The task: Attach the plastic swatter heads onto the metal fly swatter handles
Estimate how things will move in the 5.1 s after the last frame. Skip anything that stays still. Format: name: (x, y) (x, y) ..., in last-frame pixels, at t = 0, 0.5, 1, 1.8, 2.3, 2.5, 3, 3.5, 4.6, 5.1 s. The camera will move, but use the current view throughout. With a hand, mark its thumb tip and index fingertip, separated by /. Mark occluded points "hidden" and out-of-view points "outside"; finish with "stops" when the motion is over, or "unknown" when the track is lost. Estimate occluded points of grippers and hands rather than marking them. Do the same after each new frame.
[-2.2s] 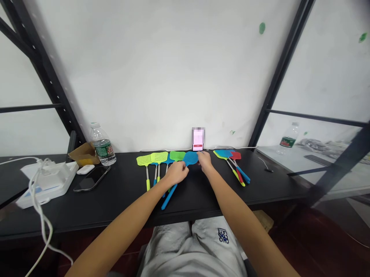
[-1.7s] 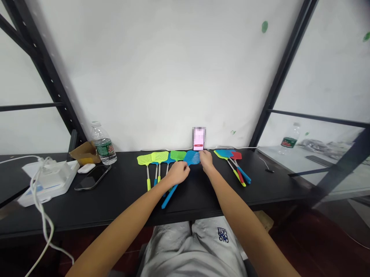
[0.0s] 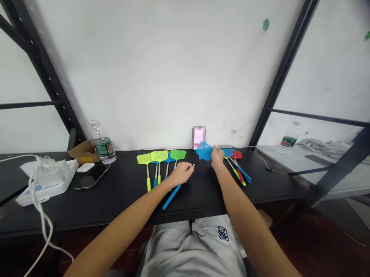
blue plastic swatter head: (205, 151) (205, 155) (199, 157) (206, 156) stops
blue swatter handle grip: (170, 199) (169, 199) (170, 197) (173, 192) (181, 173) (182, 170) (182, 171) (183, 171) (183, 173) (185, 173)
metal telescopic rod: (190, 168) (190, 169) (188, 166) (188, 164) (195, 156) (192, 156) (193, 157) (200, 152) (194, 168) (194, 164)
left hand: (195, 166)/(190, 174) (195, 167)/(188, 174) (191, 164)/(187, 171) (189, 164)/(187, 169) (191, 165)/(189, 170) (189, 163)/(188, 168) (191, 163)/(189, 169) (189, 168)/(187, 169) (187, 172)/(186, 169) (189, 173)/(186, 170)
right hand: (213, 144)/(210, 150) (215, 150)/(215, 151) (198, 147)/(198, 153) (186, 156)/(192, 162) unknown

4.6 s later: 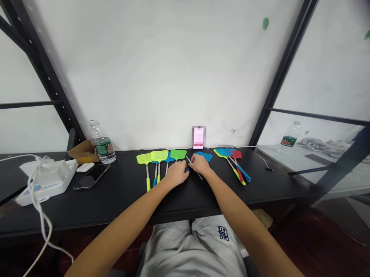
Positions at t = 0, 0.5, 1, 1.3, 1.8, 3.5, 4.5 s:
metal telescopic rod: (194, 168) (194, 164) (193, 162) (194, 161) (198, 164) (194, 158) (191, 161)
right hand: (191, 165)/(192, 162) (191, 162)/(191, 161) (191, 161)/(192, 160) (191, 160)/(191, 160) (198, 150)/(198, 155) unknown

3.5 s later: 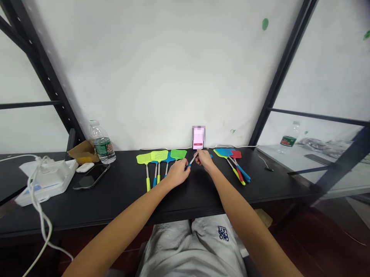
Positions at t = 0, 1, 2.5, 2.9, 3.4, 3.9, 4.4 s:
blue plastic swatter head: hidden (202, 156) (201, 156) (202, 160) (204, 165) (203, 163) (205, 157)

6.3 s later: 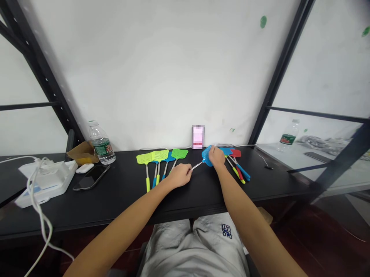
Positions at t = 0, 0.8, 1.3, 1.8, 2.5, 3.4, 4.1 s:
right hand: (213, 146)/(211, 151) (212, 144)/(210, 149) (216, 142)/(212, 145) (214, 142)/(211, 146) (210, 142)/(210, 148) (205, 144)/(210, 149) (206, 145)/(209, 149)

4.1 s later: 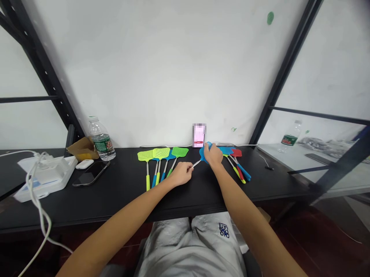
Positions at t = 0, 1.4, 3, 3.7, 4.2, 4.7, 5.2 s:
blue plastic swatter head: (205, 152) (201, 141) (225, 139) (224, 140) (224, 138) (211, 138) (204, 136)
blue swatter handle grip: hidden (176, 183) (186, 171) (187, 172) (185, 171) (185, 170) (187, 177)
metal telescopic rod: (197, 163) (190, 157) (203, 157) (202, 156) (202, 155) (196, 154) (195, 157)
left hand: (193, 168)/(192, 174) (189, 161)/(190, 166) (195, 167)/(192, 172) (193, 167)/(191, 172) (191, 166)/(190, 170) (190, 163)/(190, 167) (194, 164)/(192, 168)
right hand: (207, 144)/(210, 148) (190, 147)/(198, 154) (218, 141)/(216, 146) stops

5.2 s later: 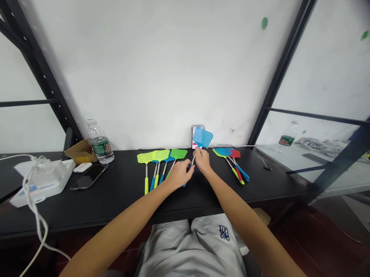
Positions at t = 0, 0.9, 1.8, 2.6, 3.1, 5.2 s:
blue plastic swatter head: (202, 138) (215, 141) (220, 151) (216, 152) stops
blue swatter handle grip: (186, 178) (227, 180) (237, 178) stops
metal telescopic rod: (194, 158) (220, 156) hidden (225, 164) stops
green fly swatter: (175, 161) (175, 161) (175, 161) (175, 161) (177, 158) (187, 176)
left hand: (193, 166)/(191, 169) (188, 168)/(187, 171) (182, 166)/(179, 164) (178, 168)/(173, 164) (173, 167)/(172, 165) (188, 165)/(188, 172)
right hand: (197, 147)/(194, 156) (215, 157)/(222, 163) (226, 160)/(227, 159) (186, 162)/(188, 164) (190, 160)/(191, 165) (186, 159)/(189, 163)

